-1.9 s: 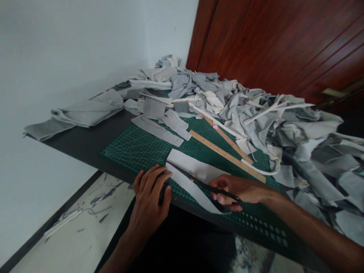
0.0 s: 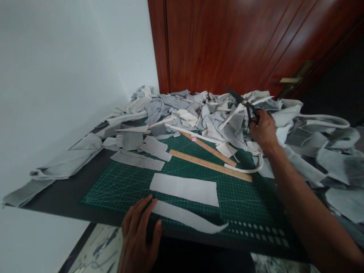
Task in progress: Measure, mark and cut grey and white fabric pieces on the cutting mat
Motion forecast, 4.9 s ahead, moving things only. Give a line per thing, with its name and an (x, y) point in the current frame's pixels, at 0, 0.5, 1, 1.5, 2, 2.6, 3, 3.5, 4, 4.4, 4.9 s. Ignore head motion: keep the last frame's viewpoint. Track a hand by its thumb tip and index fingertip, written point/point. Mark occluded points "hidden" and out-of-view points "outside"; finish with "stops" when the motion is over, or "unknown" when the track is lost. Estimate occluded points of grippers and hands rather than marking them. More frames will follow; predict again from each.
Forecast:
black scissors: (247, 106) (258, 117) (262, 120) stops
narrow white fabric strip: (188, 218) (188, 218) (188, 218) (181, 217) (188, 225) (197, 138) stops
white rectangular fabric piece: (185, 189) (185, 189) (185, 189) (185, 189) (185, 189) (185, 189) (188, 188) (187, 188) (191, 184) (192, 183) (206, 183)
wooden ruler: (210, 165) (210, 165) (210, 165) (210, 165) (210, 165) (210, 165) (207, 166) (205, 177) (203, 178) (205, 175) (205, 174)
left hand: (155, 219)/(156, 202) (156, 219)/(158, 198) (158, 219)/(158, 197) (160, 220)/(161, 208) (164, 218)/(163, 216) (168, 137)/(171, 131) (176, 189)/(180, 176) (167, 189)/(168, 168) (176, 187)/(178, 167) (172, 181)/(179, 171) (172, 180)/(178, 174)
right hand: (253, 123)/(253, 113) (261, 131)/(263, 129) (213, 226)/(206, 204) (198, 244)/(199, 229) (212, 236)/(214, 236) (219, 157)/(218, 154) (227, 172)/(226, 168) (234, 183)/(231, 178) (222, 185)/(221, 180) (218, 180)/(216, 174) (213, 179)/(212, 173)

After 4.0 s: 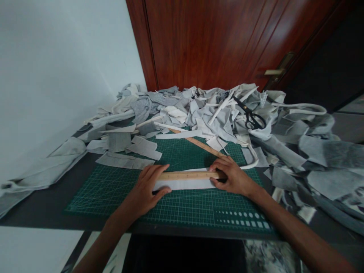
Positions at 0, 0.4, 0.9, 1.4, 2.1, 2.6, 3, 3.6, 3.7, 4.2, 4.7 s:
white rectangular fabric piece: (183, 181) (184, 180) (197, 180) stops
wooden ruler: (195, 174) (196, 172) (197, 170) (201, 173) (210, 171) (210, 173) (208, 173) (210, 172) stops
pink tailor's chalk: hidden hidden hidden hidden hidden hidden hidden (194, 142) (203, 145) (213, 153) (214, 152)
left hand: (167, 186)/(168, 166) (162, 180)/(170, 170) (162, 179)/(169, 172) (166, 179)/(174, 172) (178, 173)/(187, 168) (176, 175)/(187, 169) (175, 175)/(186, 169) (177, 175)/(186, 169) (178, 175)/(185, 171) (193, 170)/(192, 173) (194, 174)/(198, 172)
right hand: (213, 179)/(212, 174) (209, 174)/(207, 169) (205, 174)/(203, 169) (209, 177)/(205, 172) (205, 152)/(202, 152) (187, 136)/(187, 134) (182, 136)/(182, 136) (193, 143)/(193, 144) (202, 147)/(201, 147) (211, 155)/(208, 156) (212, 155)/(211, 156)

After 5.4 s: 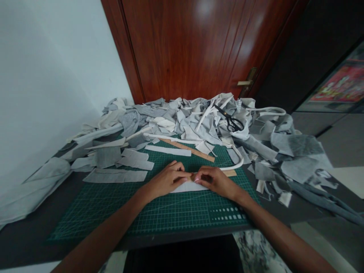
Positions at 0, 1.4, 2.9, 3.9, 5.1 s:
wooden ruler: (199, 176) (199, 175) (199, 175) (200, 176) (210, 176)
pink tailor's chalk: (196, 180) (204, 179) (199, 178) (194, 178) (179, 182)
left hand: (189, 179)/(196, 176) (187, 179)/(193, 177) (188, 179)/(193, 179) (186, 177)/(187, 181) (171, 181)/(174, 184)
right hand: (195, 182)/(196, 184) (204, 179)/(205, 181) (199, 180)/(199, 180) (192, 180)/(193, 180) (180, 184)/(180, 184)

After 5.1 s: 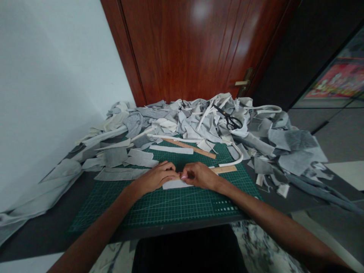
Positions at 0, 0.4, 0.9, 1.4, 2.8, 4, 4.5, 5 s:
wooden ruler: (212, 171) (199, 173) (210, 172) (199, 174) (201, 173) (201, 172) (200, 172) (196, 173)
pink tailor's chalk: (183, 178) (205, 176) (177, 179) (188, 179) (164, 182) (168, 182) (162, 182) (198, 176)
left hand: (175, 177)/(178, 181) (175, 177)/(179, 180) (174, 178)/(176, 183) (174, 177)/(178, 180) (168, 177)/(177, 166) (170, 176)/(168, 182) (168, 176)/(170, 179) (172, 175)/(173, 179)
right hand: (184, 180)/(184, 180) (204, 176)/(206, 177) (177, 181)/(178, 181) (188, 179)/(189, 180) (164, 183)/(164, 184) (167, 184)/(167, 183) (165, 183)/(162, 184) (198, 177)/(198, 178)

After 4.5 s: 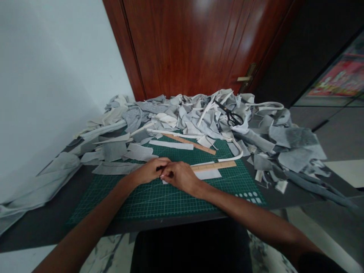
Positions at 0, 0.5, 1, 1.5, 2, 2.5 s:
wooden ruler: (200, 168) (196, 168) (199, 168) (201, 167) (195, 160) (191, 158)
pink tailor's chalk: (162, 177) (197, 172) (190, 152) stops
left hand: (168, 171)/(170, 174) (172, 170)/(173, 174) (174, 173)/(178, 171) (174, 170)/(176, 168) (169, 163)/(170, 162) (164, 160)/(166, 160)
right hand: (164, 178)/(162, 178) (198, 172)/(198, 174) (193, 147)/(190, 149) (208, 142)/(211, 150) (215, 148)/(214, 150) (239, 130)/(236, 130)

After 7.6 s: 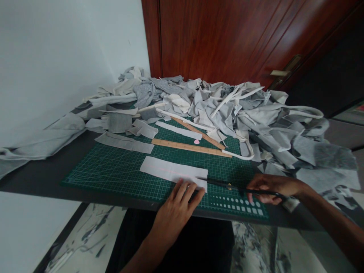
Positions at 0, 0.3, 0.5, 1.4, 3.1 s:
black scissors: (242, 190) (241, 189) (241, 189) (241, 189) (233, 188)
left hand: (190, 201)/(203, 189) (190, 201)/(203, 189) (190, 200)/(203, 189) (190, 201)/(203, 189) (195, 205)/(203, 191)
right hand: (259, 194)/(252, 205) (258, 191)/(253, 204) (258, 193)/(253, 204) (262, 190)/(253, 204) (254, 206)/(249, 201)

